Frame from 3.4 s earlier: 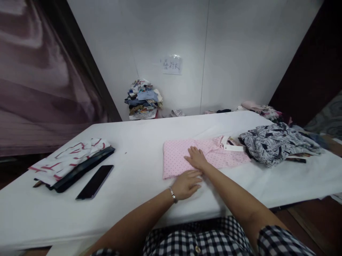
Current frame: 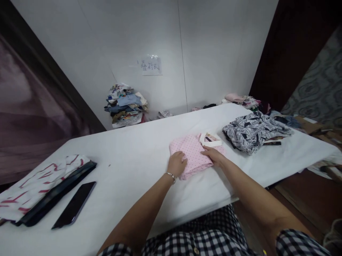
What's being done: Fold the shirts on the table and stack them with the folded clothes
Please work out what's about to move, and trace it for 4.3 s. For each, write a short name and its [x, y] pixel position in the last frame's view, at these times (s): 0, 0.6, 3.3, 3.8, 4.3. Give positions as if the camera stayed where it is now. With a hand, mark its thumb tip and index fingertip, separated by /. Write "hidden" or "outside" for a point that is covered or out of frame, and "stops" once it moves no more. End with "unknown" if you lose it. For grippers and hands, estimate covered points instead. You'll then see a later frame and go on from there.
pink polka-dot shirt: [196, 154] [195, 155] [182, 165] [177, 132] [180, 170]
left hand: [186, 160]/[185, 155] [175, 146]/[174, 143] unknown
right hand: [201, 151]/[198, 147] [196, 151]/[197, 144] [198, 161]/[206, 155] [190, 133]/[191, 127] [197, 183]/[191, 176]

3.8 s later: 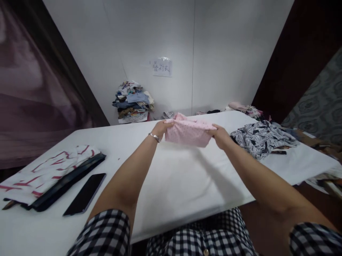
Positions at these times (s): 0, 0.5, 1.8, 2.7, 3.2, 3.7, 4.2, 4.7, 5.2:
pink polka-dot shirt: [189, 132] [189, 169] [192, 169] [188, 173] [189, 171] [189, 170] [191, 172] [188, 165] [205, 172]
right hand: [205, 133]/[205, 128] [208, 182]/[202, 175] [209, 162]/[210, 152] [186, 172]/[185, 161] [204, 156]/[209, 150] [198, 160]/[196, 150] [200, 154]/[190, 139] [218, 147]/[213, 148] [220, 166]/[211, 158]

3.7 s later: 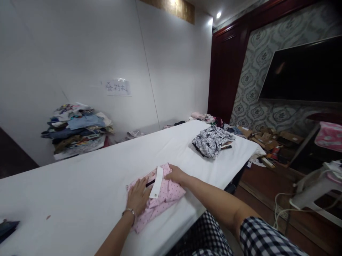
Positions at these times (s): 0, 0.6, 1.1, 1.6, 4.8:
pink polka-dot shirt: [158, 193] [155, 196] [151, 190] [170, 190] hidden
left hand: [148, 186]/[148, 179] [149, 182]/[151, 177] [146, 177]/[149, 173] [164, 172]/[166, 172] outside
right hand: [164, 179]/[163, 168] [161, 173]/[150, 160] [181, 159]/[179, 161] [182, 178]/[175, 173] unknown

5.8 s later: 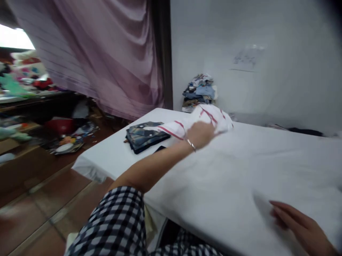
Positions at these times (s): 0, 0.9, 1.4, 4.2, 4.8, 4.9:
white shirt with red stripes: [203, 121] [218, 164] [214, 161] [257, 171] [253, 175] [256, 177]
left hand: [215, 136]/[208, 135] [221, 162]/[221, 164] [220, 168]/[219, 171] [272, 110]/[268, 105] [217, 191]/[216, 184] [217, 176]/[215, 174]
right hand: [272, 204]/[270, 202] [255, 183]/[252, 170] [243, 179]/[240, 165] outside/[339, 181] [295, 197]/[302, 206] [305, 201]/[312, 212]

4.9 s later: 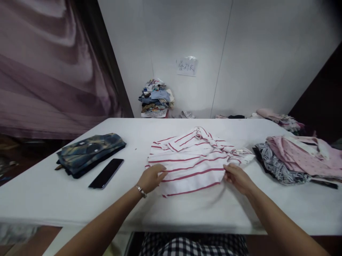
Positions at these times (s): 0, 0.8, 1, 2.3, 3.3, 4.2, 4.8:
left hand: [167, 172]/[167, 171] [171, 132]/[169, 131] [167, 117]/[165, 114] [175, 187]/[176, 184] [159, 161]/[160, 167] [164, 148]/[162, 152] [165, 201]/[176, 198]
right hand: [222, 167]/[227, 172] [232, 172]/[229, 172] [225, 155]/[222, 153] [241, 177]/[244, 168] [220, 185]/[220, 170] [204, 189]/[198, 190] unknown

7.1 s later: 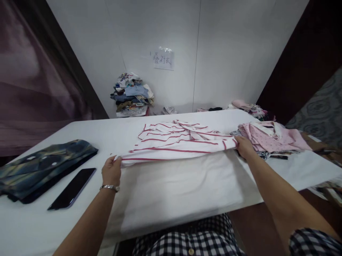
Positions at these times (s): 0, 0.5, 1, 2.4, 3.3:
white shirt with red stripes: [179, 144] [182, 151] [184, 152] [170, 149] [172, 149]
left hand: [121, 158]/[120, 158] [130, 168]/[129, 167] [127, 170]/[126, 175] [197, 137]/[200, 136] [140, 121]/[141, 120]
right hand: [233, 138]/[231, 140] [231, 151]/[233, 153] unknown

